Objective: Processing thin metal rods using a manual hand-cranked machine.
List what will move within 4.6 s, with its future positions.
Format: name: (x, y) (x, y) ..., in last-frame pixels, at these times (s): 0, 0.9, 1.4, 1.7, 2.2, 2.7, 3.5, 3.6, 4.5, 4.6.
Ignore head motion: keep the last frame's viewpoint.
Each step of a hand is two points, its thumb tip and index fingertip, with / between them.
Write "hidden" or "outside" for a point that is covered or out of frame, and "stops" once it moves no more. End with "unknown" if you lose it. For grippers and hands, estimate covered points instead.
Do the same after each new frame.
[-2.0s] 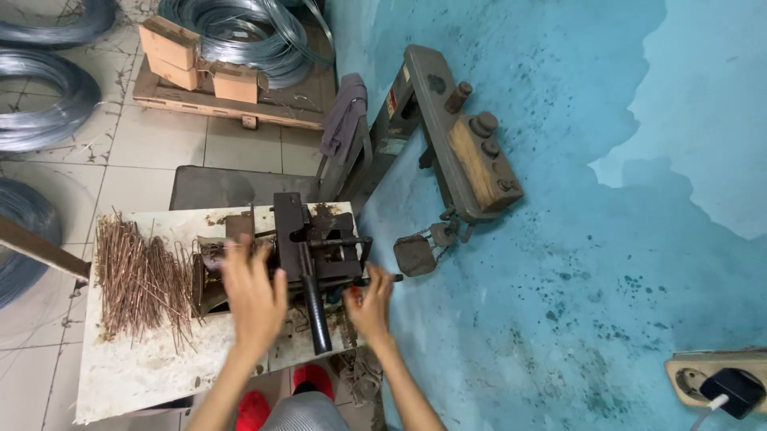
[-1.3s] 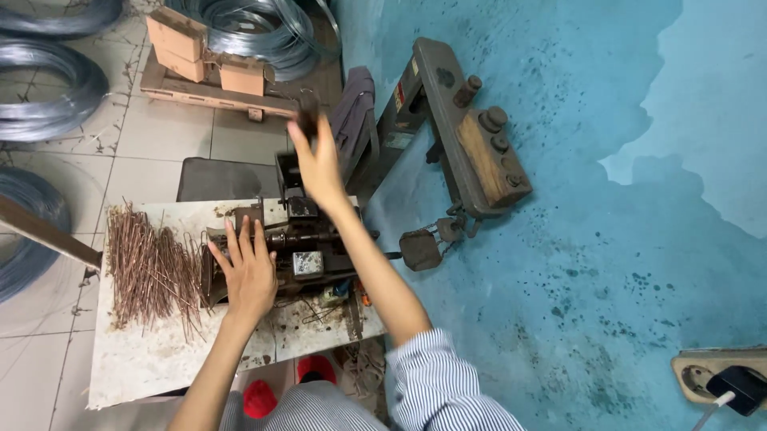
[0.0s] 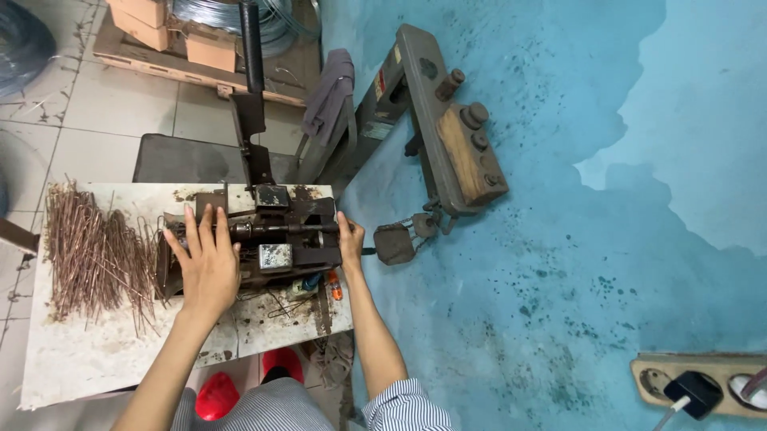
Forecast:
metal hand crank: (355, 239) (370, 231) (357, 230) (359, 245) (354, 235) stops
thin copper-colored rod: hidden hidden hidden hidden hidden (86, 243) (238, 225) stops
left hand: (239, 245)/(222, 211) (235, 249)/(233, 218) (243, 250)/(235, 216) (210, 254)/(196, 227) (130, 267)/(120, 282) (91, 240)/(86, 237) (183, 210)/(172, 186) (181, 214)/(174, 192) (189, 230)/(191, 217) (189, 231)/(191, 218)
right hand: (341, 213)/(343, 234) (363, 211)/(366, 211) (339, 210)/(343, 208) (337, 208)/(341, 206) (231, 250)/(232, 248) (220, 264)/(217, 247) (288, 236)/(283, 233) (301, 233)/(296, 231) (294, 223)/(290, 224) (292, 224)/(291, 220)

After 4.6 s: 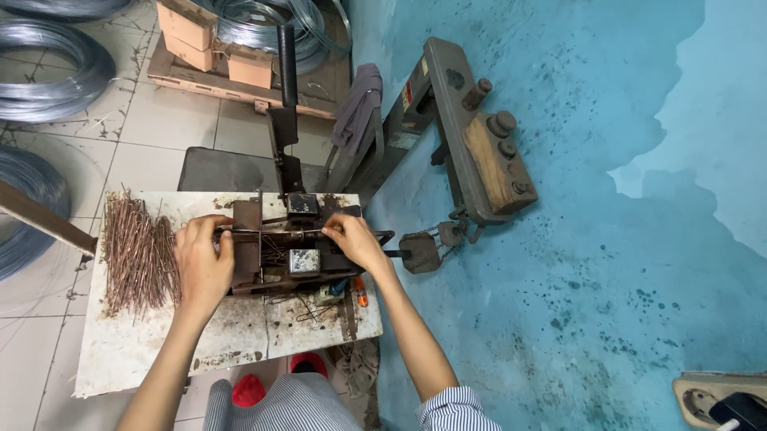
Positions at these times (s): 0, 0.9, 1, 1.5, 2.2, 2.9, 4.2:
thin copper-colored rod: (276, 232) (264, 232) (264, 233) (265, 238) (262, 250) hidden hidden
left hand: (227, 237)/(229, 224) (235, 259)/(252, 228) (238, 263)/(256, 232) (242, 266)/(256, 236) (274, 264)/(258, 227) (266, 271)/(268, 236) (265, 268)/(268, 226)
right hand: (322, 231)/(321, 228) (306, 233)/(311, 229) (297, 237)/(303, 235) (286, 258)/(287, 253) (261, 309)/(259, 283) (381, 234)/(384, 237) (381, 228)/(381, 229)

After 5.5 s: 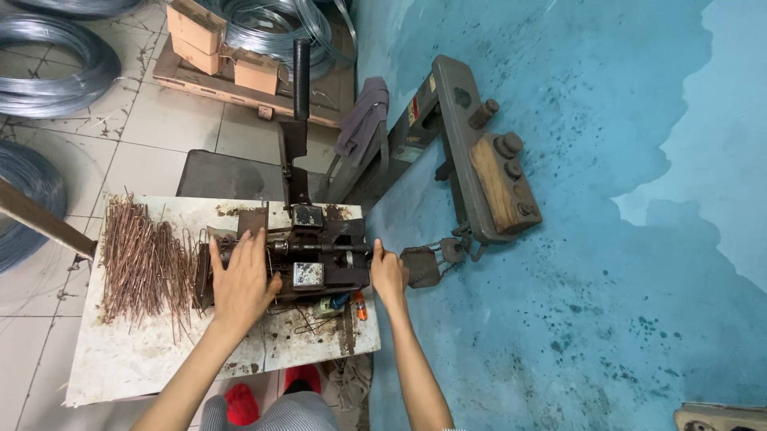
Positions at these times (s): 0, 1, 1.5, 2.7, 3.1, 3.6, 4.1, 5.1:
black-handled clamp lever: (300, 122) (300, 122) (300, 122) (314, 269) (311, 271) (315, 262) stops
metal hand crank: (380, 251) (378, 247) (378, 259) (375, 258) (371, 258) (379, 283) (392, 223) (388, 280)
left hand: (274, 276)/(263, 231) (273, 274)/(264, 236) (290, 184)/(268, 151) (342, 382)/(336, 344) (370, 372)/(337, 348) (368, 351)/(355, 324) (368, 346)/(356, 322) (367, 361)/(354, 324)
right hand: (378, 241)/(375, 259) (374, 241)/(370, 256) (363, 231)/(370, 225) (364, 231)/(365, 232) (369, 266)/(370, 260) (401, 323)/(396, 309) (423, 200)/(439, 181) (405, 305)/(414, 310)

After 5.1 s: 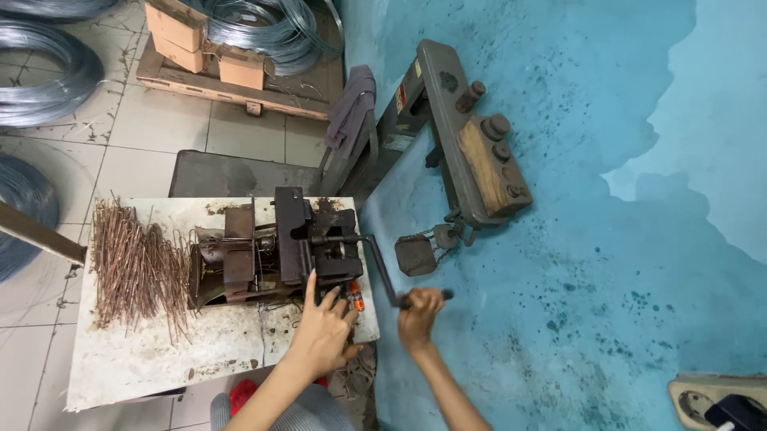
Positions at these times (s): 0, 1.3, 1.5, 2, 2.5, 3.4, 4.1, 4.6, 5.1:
metal hand crank: (382, 269) (386, 255) (384, 215) (368, 236) (380, 272) (369, 240) (389, 234) (364, 220) (367, 254)
left hand: (363, 350)/(349, 315) (357, 342)/(356, 301) (357, 342)/(355, 304) (348, 329)/(352, 301) (354, 329)/(353, 299) (357, 321)/(354, 298) (358, 324)/(350, 310) (354, 323)/(345, 316) (360, 322)/(355, 305)
right hand: (400, 293)/(409, 297) (419, 272)/(428, 269) (403, 184)/(425, 183) (376, 252)/(360, 210) (404, 297)/(401, 295) (360, 251)/(354, 234) (438, 227)/(432, 222) (369, 193)/(367, 181) (370, 286)/(367, 271)

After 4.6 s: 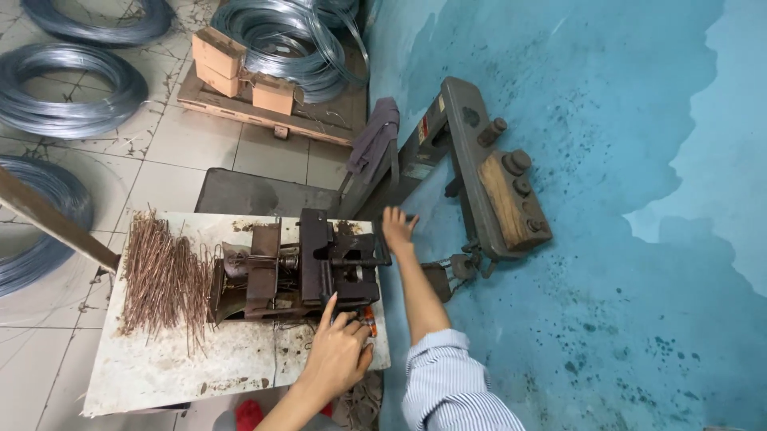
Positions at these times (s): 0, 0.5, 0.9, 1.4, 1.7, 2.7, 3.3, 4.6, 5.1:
black-handled clamp lever: (324, 277) (328, 276) (333, 292) (347, 215) (320, 153) (316, 146) stops
metal hand crank: (382, 244) (383, 278) (387, 282) (388, 275) (386, 275) (383, 273) (388, 276) (396, 271) (396, 271)
left hand: (370, 346)/(362, 339) (376, 346)/(372, 328) (307, 291)/(319, 276) (284, 272)/(277, 246) (285, 273)/(276, 246) (281, 278)/(275, 248) (282, 275)/(272, 245) (282, 272)/(275, 251) (231, 289)/(231, 274)
right hand: (389, 218)/(387, 206) (385, 311)/(382, 295) (323, 343)/(350, 327) (330, 204)/(335, 192) (313, 122)/(321, 112) (385, 232)/(383, 239) (391, 245)/(383, 263) (345, 240)/(346, 239) (250, 272)/(244, 270)

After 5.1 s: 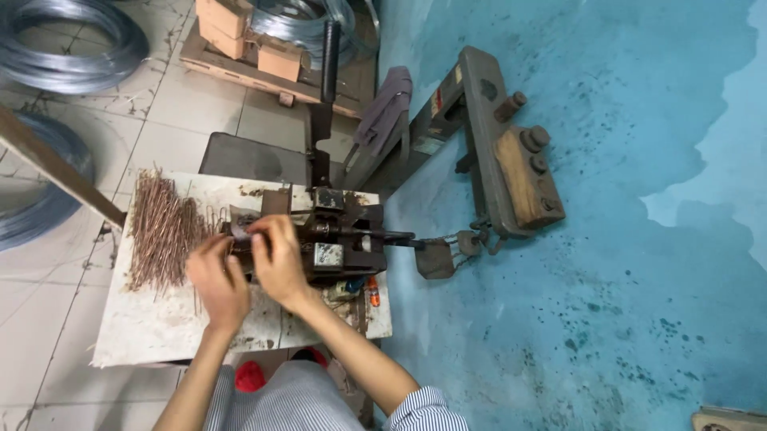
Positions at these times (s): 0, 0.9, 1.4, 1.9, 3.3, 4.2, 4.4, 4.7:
thin copper-colored rod: (241, 238) (217, 278) (218, 282) (211, 278) hidden hidden hidden hidden
thin copper-colored rod: hidden hidden hidden (170, 199) (304, 223) (289, 224) stops
left hand: (234, 252)/(234, 237) (196, 288)/(194, 267) (201, 264)/(197, 265) (186, 221)/(182, 217) (254, 227)/(246, 206) (252, 244)/(261, 220) (258, 250)/(273, 220) (261, 254)/(274, 222)
right hand: (254, 236)/(248, 233) (223, 282)/(219, 280) (227, 284)/(222, 281) (219, 287)/(209, 280) (356, 231)/(351, 225) (327, 228)/(328, 226) (325, 232)/(326, 231) (325, 239)/(321, 238)

